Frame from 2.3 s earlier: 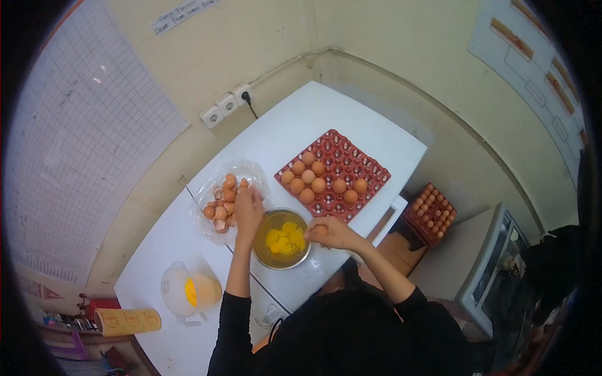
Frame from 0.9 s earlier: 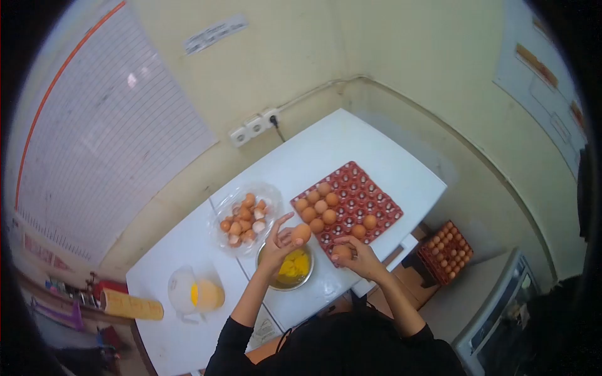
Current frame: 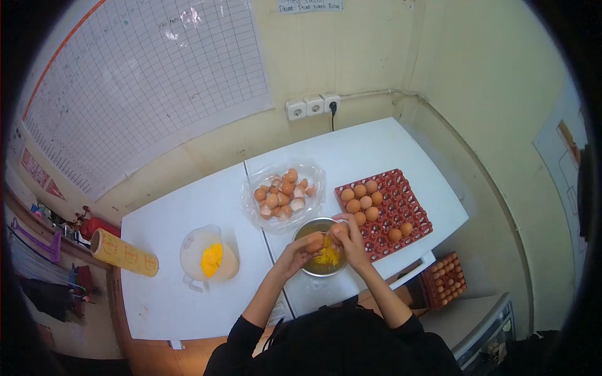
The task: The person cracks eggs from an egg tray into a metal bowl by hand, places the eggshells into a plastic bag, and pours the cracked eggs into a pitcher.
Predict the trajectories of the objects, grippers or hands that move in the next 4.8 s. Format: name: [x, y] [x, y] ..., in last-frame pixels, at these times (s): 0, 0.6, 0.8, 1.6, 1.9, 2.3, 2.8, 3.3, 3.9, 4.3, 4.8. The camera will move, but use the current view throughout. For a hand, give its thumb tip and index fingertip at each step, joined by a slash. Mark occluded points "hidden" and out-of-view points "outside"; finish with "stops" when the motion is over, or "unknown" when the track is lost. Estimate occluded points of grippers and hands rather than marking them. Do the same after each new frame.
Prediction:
brown egg: [339, 230] [336, 242] [339, 239] [345, 244] [343, 249] [376, 262] [411, 274] [439, 283] [441, 279] [400, 261] [342, 232]
brown egg: [314, 242] [320, 240] [319, 239] [326, 237] [326, 243] [299, 190] hidden hidden hidden hidden hidden
brown egg: [395, 234] [395, 234] [395, 234] [395, 234] [395, 234] [395, 234] [395, 234] [395, 234] [395, 233] [370, 227] [318, 245]
left hand: [309, 238]/[318, 236] [321, 247]/[324, 238] [316, 247]/[317, 234] [311, 243]/[325, 225] [312, 249]/[325, 232] [292, 204]/[295, 179] [370, 234]/[370, 220] [392, 240]/[403, 230] [391, 237]/[400, 230] [367, 231]/[367, 220] [312, 240]/[319, 238]
right hand: [334, 231]/[334, 222] [323, 249]/[322, 236] [325, 244]/[324, 231] [330, 247]/[332, 230] [333, 252]/[333, 235] [301, 202]/[305, 182] [400, 248]/[405, 241] [432, 275]/[435, 273] [432, 270]/[437, 268] [395, 259]/[394, 254] [333, 241]/[340, 215]

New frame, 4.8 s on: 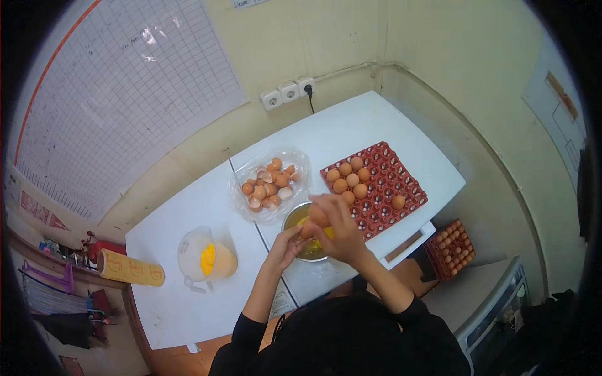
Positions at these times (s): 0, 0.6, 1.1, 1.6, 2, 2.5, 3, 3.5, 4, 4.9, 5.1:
brown egg: [319, 214] [327, 222] [325, 222] [331, 225] [328, 223] [384, 235] [433, 263] [434, 259] [354, 222] [325, 222] [325, 221]
brown egg: [307, 230] [305, 223] [304, 225] [308, 224] [304, 223] [286, 166] hidden hidden hidden hidden hidden
brown egg: [398, 201] [398, 201] [398, 201] [398, 201] [398, 201] [398, 201] [400, 201] [393, 190] [322, 213] [307, 226] [308, 226]
left hand: [299, 226]/[307, 223] [298, 225]/[306, 221] [303, 234]/[304, 220] [302, 238]/[304, 209] [309, 236]/[308, 211] [295, 169]/[291, 153] [402, 210]/[403, 189] [399, 196]/[392, 180] [318, 211]/[326, 205] [305, 225]/[314, 221] [310, 228]/[313, 216]
right hand: [311, 225]/[314, 197] [310, 226]/[315, 211] [314, 230]/[309, 217] [319, 228]/[316, 211] [310, 227]/[314, 215] [366, 234]/[370, 225] [422, 255]/[425, 254] [424, 252]/[427, 252] [347, 224]/[351, 214] [309, 227]/[313, 215] [312, 231]/[312, 219]

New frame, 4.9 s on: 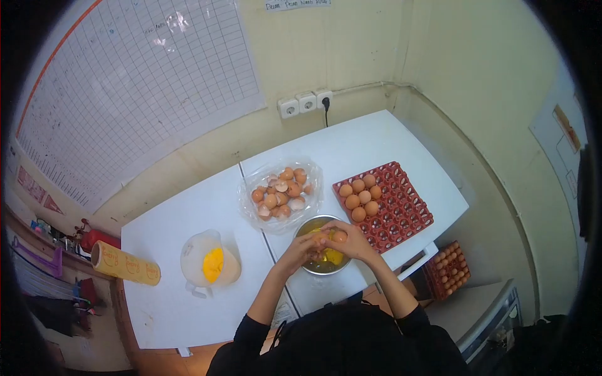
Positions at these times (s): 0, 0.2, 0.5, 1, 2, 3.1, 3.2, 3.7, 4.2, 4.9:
brown egg: [340, 237] [339, 236] [341, 235] [343, 242] [339, 224] [414, 262] [408, 259] [350, 225] [333, 242] [340, 244]
brown egg: [320, 239] [321, 239] [322, 237] [323, 238] [279, 192] hidden hidden hidden hidden hidden
brown egg: [358, 214] [358, 214] [358, 214] [358, 214] [358, 214] [361, 213] [359, 212] [319, 242] [315, 245] [323, 243]
left hand: [320, 238]/[327, 234] [324, 241]/[326, 230] [319, 247]/[322, 223] [310, 254]/[328, 232] [288, 202]/[278, 181] [365, 221]/[365, 200] [363, 219]/[357, 198] [314, 240]/[321, 238] [305, 239]/[316, 241] [321, 249]/[324, 239]
right hand: [324, 240]/[327, 229] [326, 244]/[326, 233] [330, 243]/[329, 229] [338, 248]/[331, 231] [323, 223]/[326, 214] [405, 256]/[406, 258] [402, 255]/[401, 255] [345, 231]/[348, 211] [324, 249]/[328, 225] [326, 253]/[325, 234]

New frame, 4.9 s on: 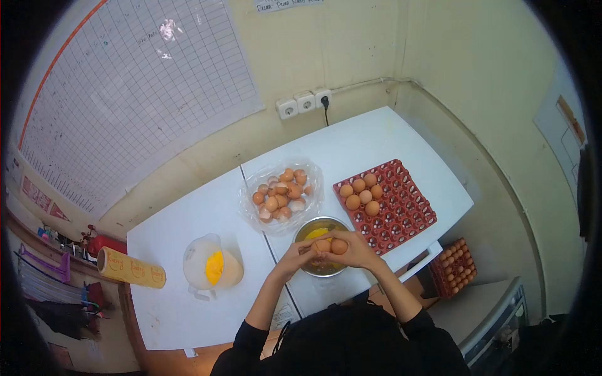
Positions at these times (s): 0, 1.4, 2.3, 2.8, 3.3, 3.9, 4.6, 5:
brown egg: [339, 246] [352, 245] [359, 244] [358, 240] [355, 240] [347, 235] [395, 204] [428, 234]
brown egg: [322, 245] [325, 251] [327, 241] [319, 234] [318, 245] [311, 243] [303, 190] hidden
left hand: [320, 252]/[323, 241] [333, 258]/[327, 248] [320, 242]/[326, 231] [308, 233]/[312, 223] [316, 254]/[320, 238] [304, 261]/[313, 252] [310, 209]/[314, 202] [355, 211]/[359, 192]
right hand: [324, 255]/[323, 237] [343, 248]/[339, 233] [350, 249]/[346, 234] [342, 243]/[343, 228] [338, 245]/[346, 232] [329, 240]/[338, 230] [378, 204]/[383, 199] [416, 228]/[419, 229]

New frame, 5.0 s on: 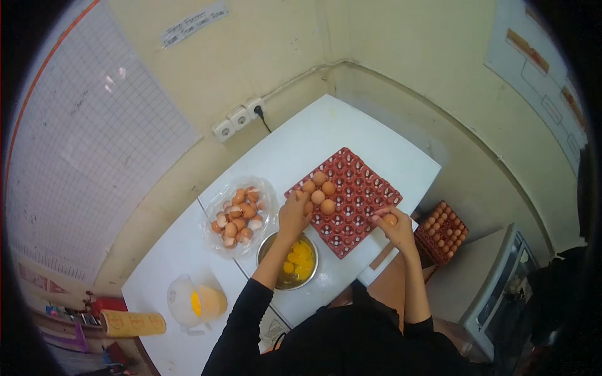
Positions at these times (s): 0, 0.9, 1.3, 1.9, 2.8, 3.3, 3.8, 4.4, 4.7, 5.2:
brown egg: [389, 220] [350, 231] [292, 245] [272, 256] [298, 254] [298, 256] [300, 255] [305, 256] [301, 252] [331, 241]
brown egg: [307, 207] [276, 223] [279, 264] [278, 260] [284, 258] [284, 260] [279, 257] [279, 259] [280, 257] [241, 200]
left hand: [310, 215]/[307, 196] [271, 223]/[277, 216] [268, 261]/[280, 254] [267, 253]/[280, 251] [278, 260]/[280, 256] [280, 261]/[282, 252] [275, 270]/[273, 249] [276, 270]/[267, 245] [285, 271]/[275, 245] [256, 208]/[248, 191]
right hand: [374, 218]/[379, 217] [341, 233]/[343, 225] [285, 251]/[288, 244] [266, 264]/[264, 242] [285, 265]/[286, 250] [286, 267]/[287, 252] [296, 261]/[282, 248] [296, 258]/[288, 242] [286, 257]/[280, 241] [315, 243]/[314, 227]

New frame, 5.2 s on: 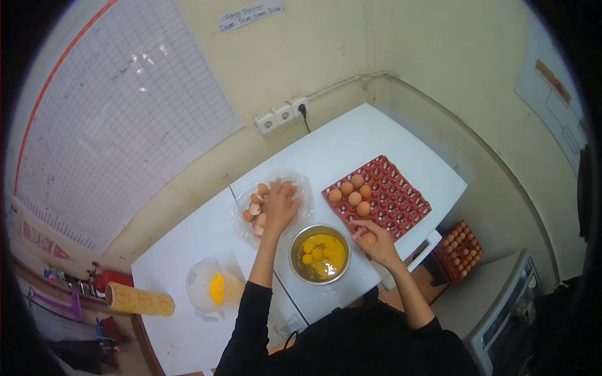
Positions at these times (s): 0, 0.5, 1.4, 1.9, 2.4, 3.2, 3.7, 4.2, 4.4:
brown egg: [369, 239] [407, 239] [371, 237] [314, 255] [317, 254] [336, 252] [335, 251] [340, 253] [341, 256]
brown egg: [335, 196] [336, 194] [319, 213] [306, 258] [312, 262] [318, 255] [320, 255] [315, 251] [314, 250]
left hand: [295, 200]/[289, 184] [338, 198]/[332, 185] [312, 208]/[317, 202] [305, 250]/[315, 246] [308, 249]/[318, 243] [312, 253]/[323, 247] [317, 256]/[318, 246] [312, 263]/[312, 239] [310, 262]/[312, 233]
right hand: [354, 240]/[353, 224] [394, 236]/[395, 227] [367, 236]/[366, 229] [311, 259]/[309, 239] [316, 260]/[315, 241] [323, 258]/[323, 243] [322, 261]/[326, 247] [335, 255]/[321, 243] [335, 256]/[321, 243]

